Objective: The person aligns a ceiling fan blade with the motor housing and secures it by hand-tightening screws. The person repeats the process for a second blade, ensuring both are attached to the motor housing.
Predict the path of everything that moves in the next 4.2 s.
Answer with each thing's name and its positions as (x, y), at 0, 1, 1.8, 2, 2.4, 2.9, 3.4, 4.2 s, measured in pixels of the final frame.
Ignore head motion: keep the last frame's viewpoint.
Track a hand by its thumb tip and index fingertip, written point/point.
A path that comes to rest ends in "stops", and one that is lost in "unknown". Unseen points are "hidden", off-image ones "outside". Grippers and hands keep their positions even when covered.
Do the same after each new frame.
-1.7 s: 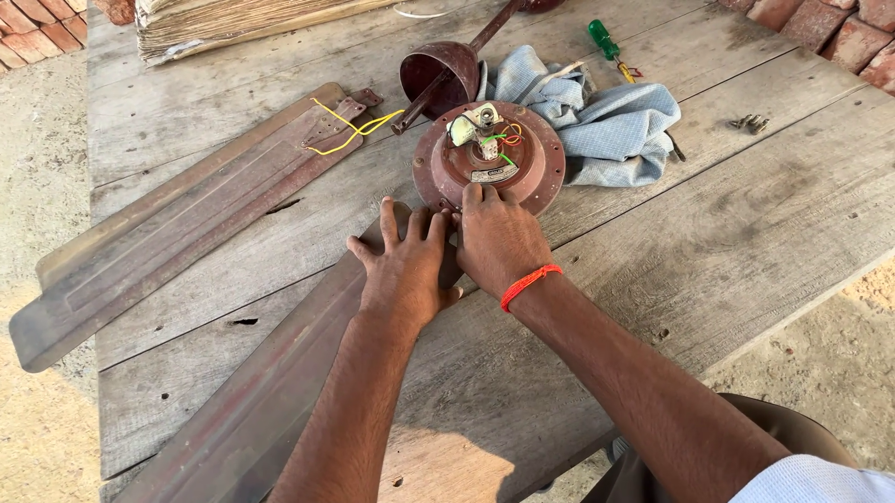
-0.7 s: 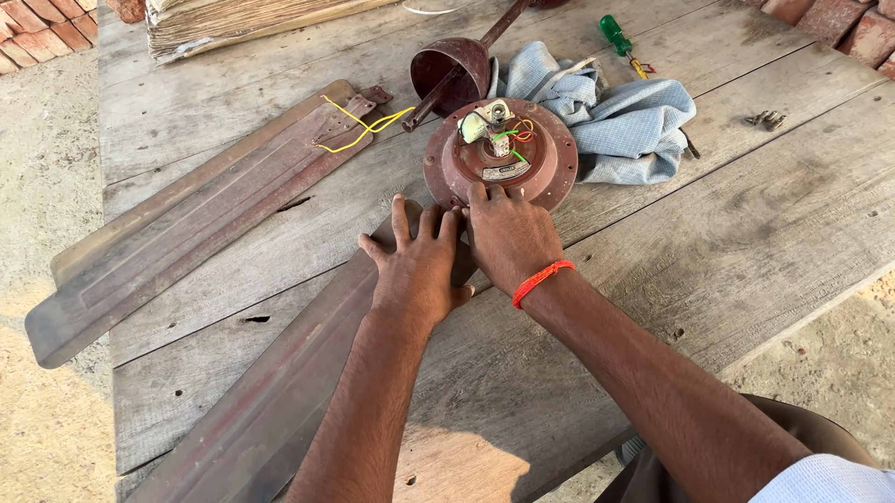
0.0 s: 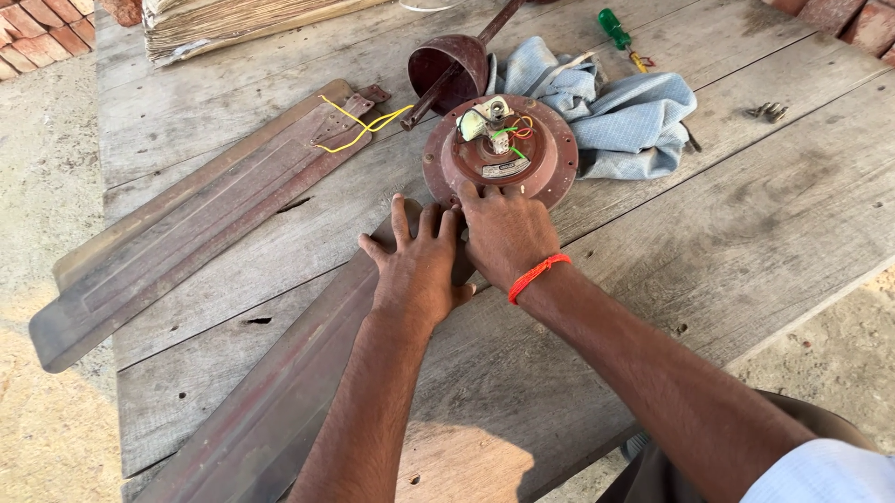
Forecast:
maroon ceiling fan blade: (277, 395) (276, 398) (276, 398) (279, 394) (289, 387) (307, 382) (305, 378) (265, 358)
left hand: (469, 300)/(451, 208) (474, 299)/(435, 187) (467, 305)/(439, 206) (470, 304)/(439, 204) (468, 303)/(442, 205) (471, 310)/(443, 210) (476, 283)/(442, 210) (463, 277)/(434, 212)
right hand: (472, 219)/(473, 191) (471, 225)/(481, 226) (478, 210)/(491, 211) (474, 222)/(474, 205) (481, 220)/(475, 205) (483, 222)/(481, 206) (478, 228)/(476, 204) (467, 234)/(464, 201)

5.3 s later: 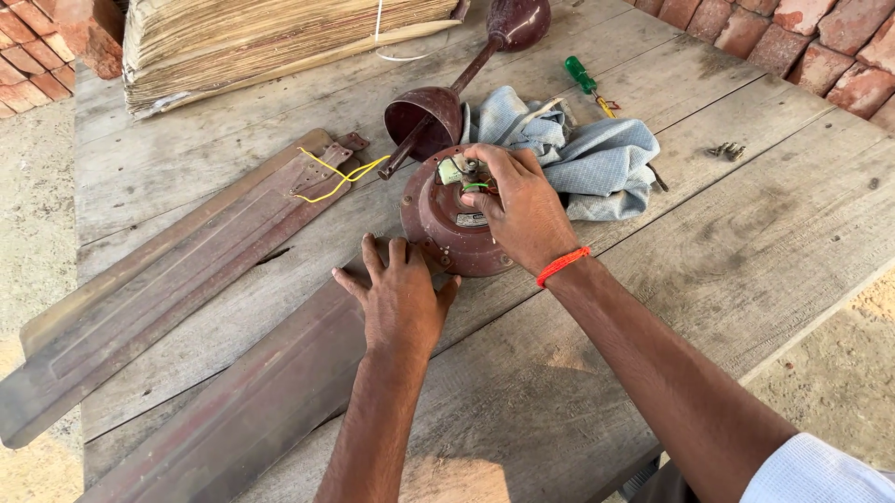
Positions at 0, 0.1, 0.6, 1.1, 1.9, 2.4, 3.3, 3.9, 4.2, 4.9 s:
left hand: (453, 285)/(418, 261) (453, 286)/(419, 262) (448, 291)/(420, 262) (450, 295)/(421, 266) (451, 321)/(416, 257) (440, 322)/(412, 256) (444, 319)/(413, 260) stops
right hand: (465, 202)/(470, 154) (468, 206)/(472, 157) (460, 204)/(468, 152) (461, 203)/(476, 158) (456, 287)/(445, 194) (451, 286)/(454, 195) (451, 286)/(454, 195) (452, 286)/(450, 201) stops

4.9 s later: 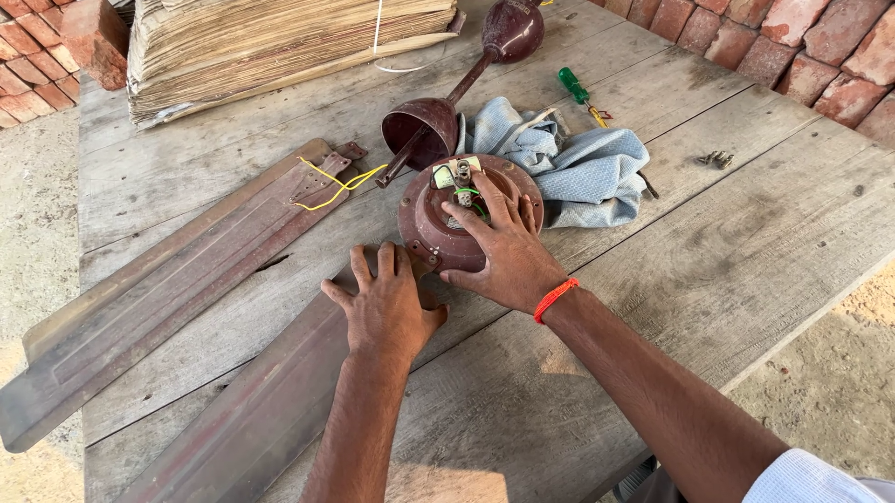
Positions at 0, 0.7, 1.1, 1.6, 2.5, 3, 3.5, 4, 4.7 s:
maroon ceiling fan blade: (259, 419) (258, 418) (258, 419) (236, 422) (242, 360) stops
left hand: (445, 321)/(405, 258) (449, 321)/(405, 243) (448, 319)/(407, 242) (459, 307)/(404, 240) (572, 166)/(569, 118) (677, 243)/(686, 165) (658, 250)/(647, 183) (665, 239)/(654, 183) (663, 239)/(656, 190)
right hand: (442, 285)/(445, 212) (442, 285)/(446, 208) (444, 285)/(446, 211) (450, 261)/(447, 202) (666, 140)/(659, 129) (682, 173)/(711, 135) (702, 158)/(709, 142) (704, 155)/(701, 151) (695, 157)/(694, 156)

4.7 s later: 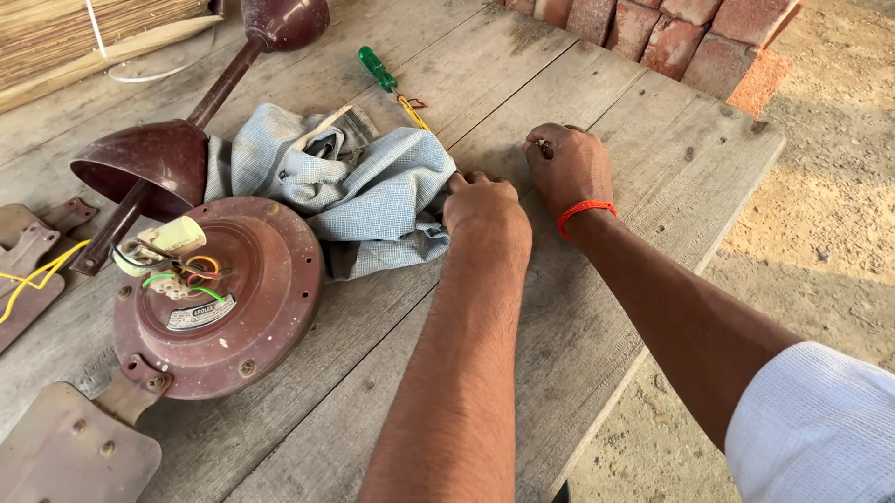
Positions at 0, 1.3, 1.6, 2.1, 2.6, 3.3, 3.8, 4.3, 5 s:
maroon ceiling fan blade: (35, 486) (35, 486) (35, 486) (35, 486) outside outside outside outside outside
small metal screw: (543, 145) (535, 123) (554, 124) (277, 226) (136, 367) (164, 347) (167, 355) (164, 362) (137, 361)
left hand: (508, 251)/(498, 189) (515, 269)/(498, 193) (504, 268)/(513, 216) (243, 389)/(241, 339) (211, 369)/(123, 321) (228, 381)/(141, 323) (223, 374)/(127, 319) (101, 384)/(82, 365) (100, 392)/(87, 372)
right hand: (529, 146)/(529, 144) (535, 124)/(551, 121) (565, 109)/(572, 111) (279, 227)/(286, 224) (156, 374)/(128, 356) (178, 357)/(158, 340) (180, 359)/(169, 339) (176, 366)/(173, 341) (147, 362)/(136, 347)

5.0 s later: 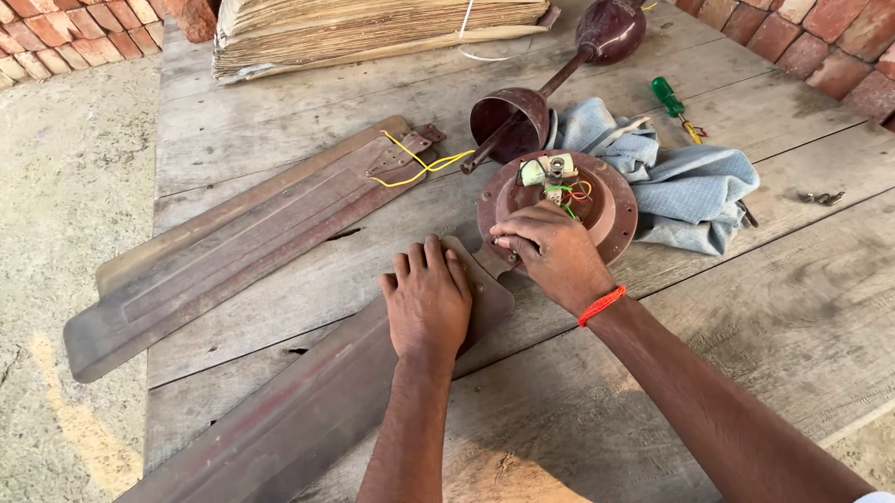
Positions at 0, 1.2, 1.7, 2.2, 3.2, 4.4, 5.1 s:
maroon ceiling fan blade: (296, 419) (301, 396) stops
left hand: (450, 256)/(433, 242) (513, 285)/(476, 228) stops

